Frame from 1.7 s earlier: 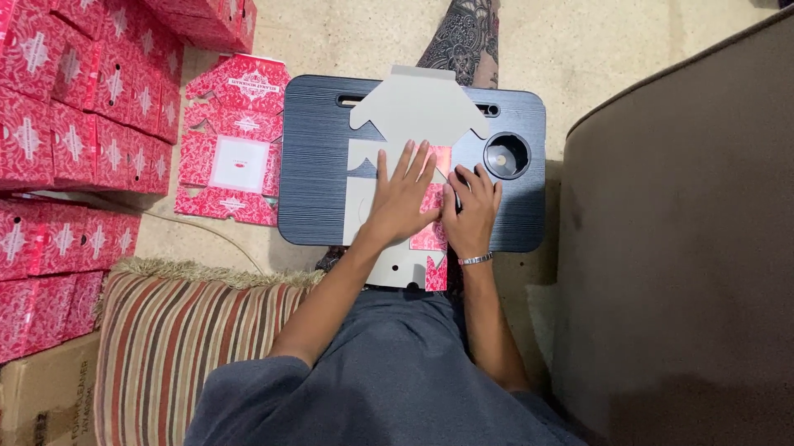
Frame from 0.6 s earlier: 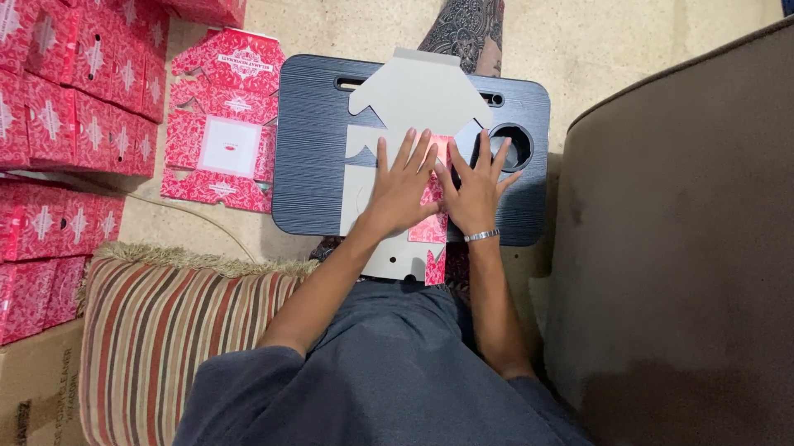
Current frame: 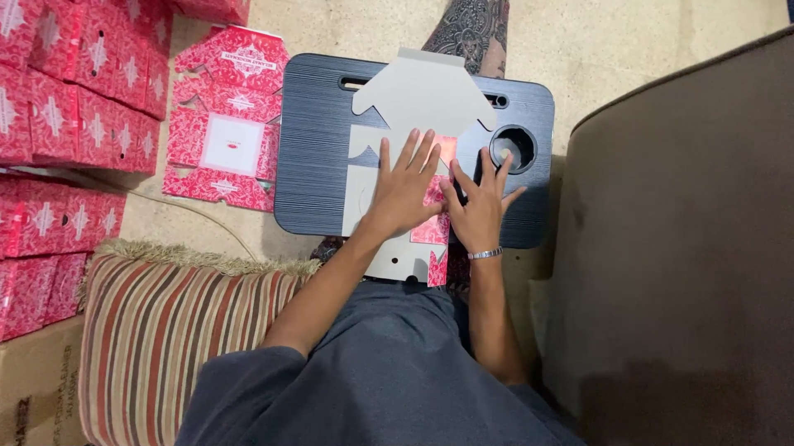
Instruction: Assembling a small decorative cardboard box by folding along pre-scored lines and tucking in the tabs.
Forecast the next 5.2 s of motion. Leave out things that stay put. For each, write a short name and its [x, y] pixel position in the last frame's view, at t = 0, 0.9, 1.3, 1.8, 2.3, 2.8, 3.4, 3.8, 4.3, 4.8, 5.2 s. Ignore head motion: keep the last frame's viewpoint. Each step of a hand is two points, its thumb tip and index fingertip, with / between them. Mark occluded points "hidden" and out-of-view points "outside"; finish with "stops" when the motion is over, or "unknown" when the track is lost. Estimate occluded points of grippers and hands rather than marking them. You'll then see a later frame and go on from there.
pink patterned cardboard box blank: [404, 168] [407, 171] [406, 190] [400, 207] stops
left hand: [443, 202]/[440, 148] [454, 211]/[444, 152] [458, 224]/[444, 177] [435, 236]/[444, 167] [438, 238]/[438, 154] [439, 235]/[443, 154] [445, 230]/[444, 148] stops
right hand: [441, 181]/[451, 163] [434, 169]/[480, 112] [432, 172]/[440, 141] [435, 183]/[434, 158] [432, 185]/[439, 149] [437, 186]/[443, 147] [445, 184]/[447, 172] [451, 167]/[448, 160] [458, 121]/[455, 116] [455, 136]/[451, 130] [452, 173]/[447, 169]

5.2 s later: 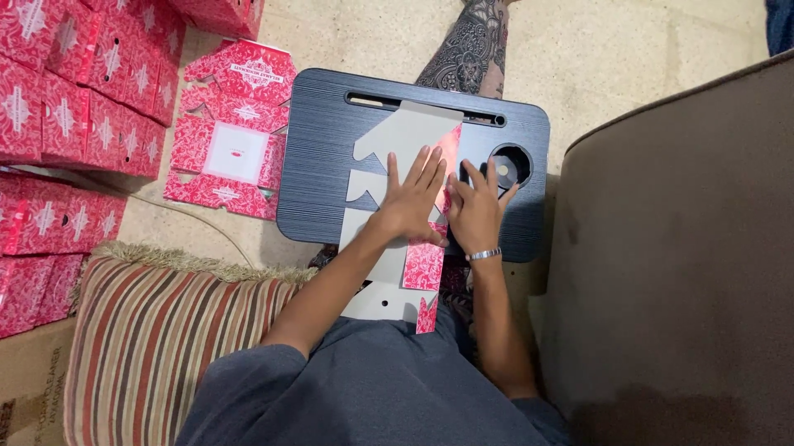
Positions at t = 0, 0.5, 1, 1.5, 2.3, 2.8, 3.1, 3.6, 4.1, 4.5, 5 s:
pink patterned cardboard box blank: [399, 214] [400, 214] [399, 206] [404, 166] [402, 162] [403, 163] [402, 163] [404, 165] [378, 170] [374, 164] [365, 169]
left hand: [450, 243]/[446, 163] [444, 239]/[445, 163] [445, 232]/[448, 154] [443, 180]/[443, 104] [450, 182]/[442, 98] [450, 182]/[443, 96] [450, 183]/[442, 98] [453, 181]/[449, 107] [336, 210]/[331, 176] [366, 264]/[346, 262] [371, 241]/[368, 229]
right hand: [451, 187]/[447, 183] [449, 208]/[446, 198] [446, 216]/[444, 207] [448, 165]/[445, 156] [450, 206]/[441, 195] [447, 250]/[440, 238] [447, 269]/[439, 255] [440, 264]/[458, 262] [391, 249]/[410, 205] [400, 218]/[429, 186] [389, 248]/[405, 207]

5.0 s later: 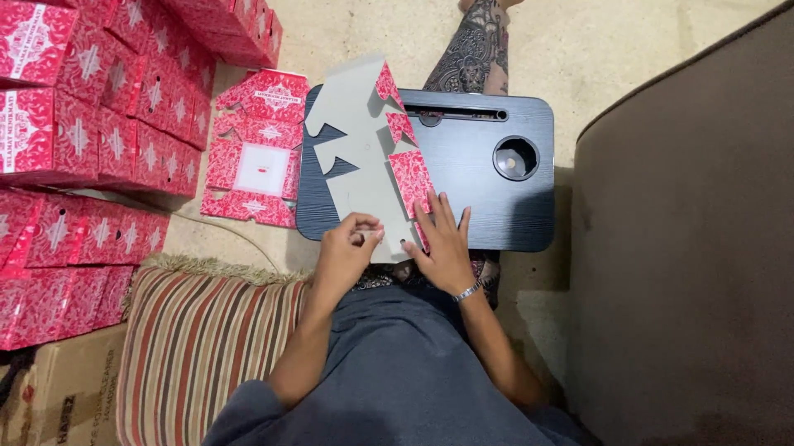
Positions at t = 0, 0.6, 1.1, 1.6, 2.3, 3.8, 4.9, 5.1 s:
pink patterned cardboard box blank: [371, 168] [368, 173] [422, 144] [423, 145] [432, 144] [433, 143] [443, 144] [443, 144]
left hand: [380, 234]/[377, 224] [352, 201]/[325, 167] [385, 158]/[356, 125] [432, 247]/[424, 201] [424, 275]/[415, 242] [405, 195]/[372, 157] [427, 226]/[426, 194] [425, 231]/[417, 200]
right hand: [398, 242]/[413, 203] [418, 253]/[393, 240] [458, 229]/[433, 203] [440, 217]/[438, 201] [432, 224]/[428, 203] [435, 228]/[427, 207] [436, 225]/[431, 195] [435, 223]/[430, 194]

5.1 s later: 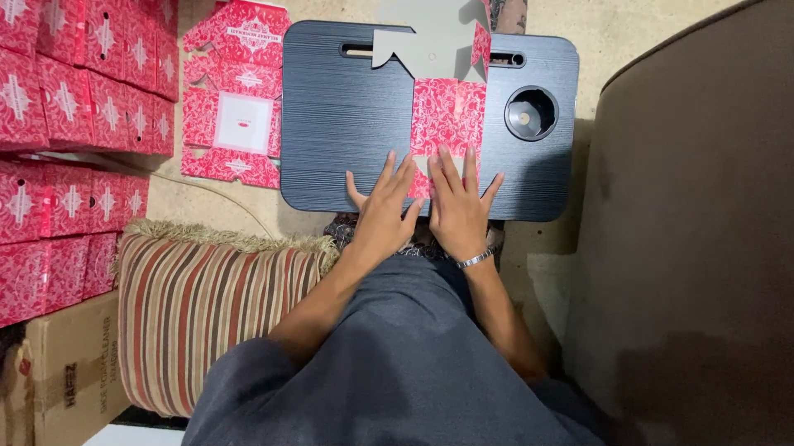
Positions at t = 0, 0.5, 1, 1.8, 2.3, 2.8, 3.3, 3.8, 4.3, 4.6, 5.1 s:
pink patterned cardboard box blank: [447, 97] [447, 100] [446, 100] [444, 103] [442, 102] [439, 103] [425, 147] [436, 150] [427, 148] stops
left hand: [423, 200]/[415, 165] [432, 162]/[419, 131] [432, 125]/[422, 90] [419, 153]/[419, 118] [410, 125]/[364, 70] [403, 63]/[396, 23] [389, 121]/[398, 99] [401, 159]/[419, 136] [402, 170]/[403, 146] [404, 182]/[397, 154] [405, 183]/[393, 137]
right hand: [436, 190]/[430, 157] [435, 190]/[430, 158] [435, 195]/[426, 159] [420, 171]/[426, 135] [401, 177]/[418, 129] [392, 234]/[398, 158] [393, 281]/[398, 231] [407, 194]/[416, 158] [409, 197]/[404, 143] [401, 200]/[399, 153] [394, 199]/[395, 149]

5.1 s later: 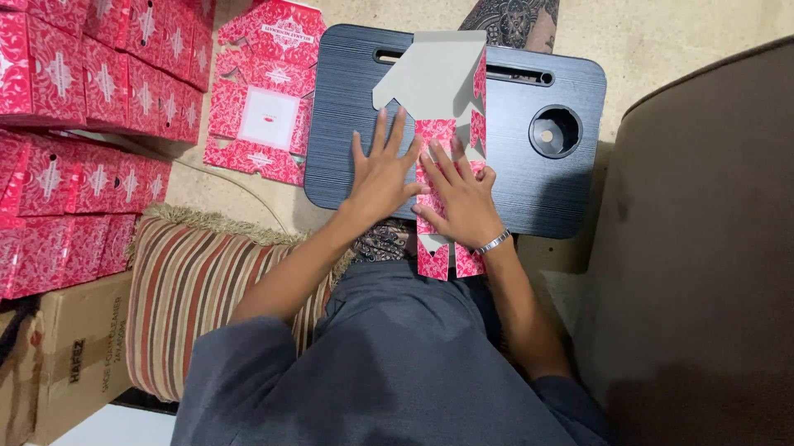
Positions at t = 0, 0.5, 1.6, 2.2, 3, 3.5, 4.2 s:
pink patterned cardboard box blank: [448, 156] [448, 156] [438, 173] [438, 171] [437, 170] [437, 151] [441, 138]
left hand: [427, 189]/[419, 142] [425, 193]/[403, 96] [412, 159]/[415, 142] [405, 127]/[396, 82] [397, 116]/[393, 68] [391, 137]/[401, 83] [387, 156]/[406, 95]
right hand: [415, 204]/[421, 155] [414, 204]/[420, 155] [406, 171]/[412, 120] [403, 167]/[409, 125] [399, 151]/[420, 108] [402, 118]/[421, 76] [419, 103]/[423, 65]

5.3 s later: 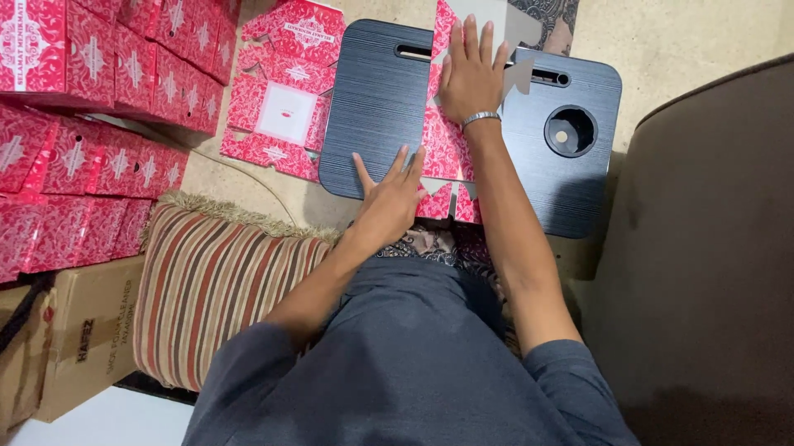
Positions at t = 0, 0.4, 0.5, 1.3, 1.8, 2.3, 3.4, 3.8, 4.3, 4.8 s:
pink patterned cardboard box blank: [462, 105] [462, 103] [463, 102] [468, 100] [451, 101] [424, 140] [435, 149] [447, 151] [465, 133] [467, 107]
left hand: [423, 194]/[420, 149] [405, 235]/[430, 194] [406, 247]/[428, 207] [418, 121]/[433, 99] [442, 132]/[444, 102] [437, 178]/[443, 160] [438, 185]/[433, 150] [422, 161]/[423, 130] [472, 194]/[476, 152] [474, 192]/[482, 158]
right hand: [447, 57]/[456, 21] [451, 45]/[462, 12] [452, 45]/[462, 14] [443, 239]/[448, 241] [448, 211]/[453, 228] [493, 188]/[500, 188] [521, 183]/[518, 192] [522, 185]/[516, 197] [498, 195]/[496, 203] [464, 184]/[467, 184]

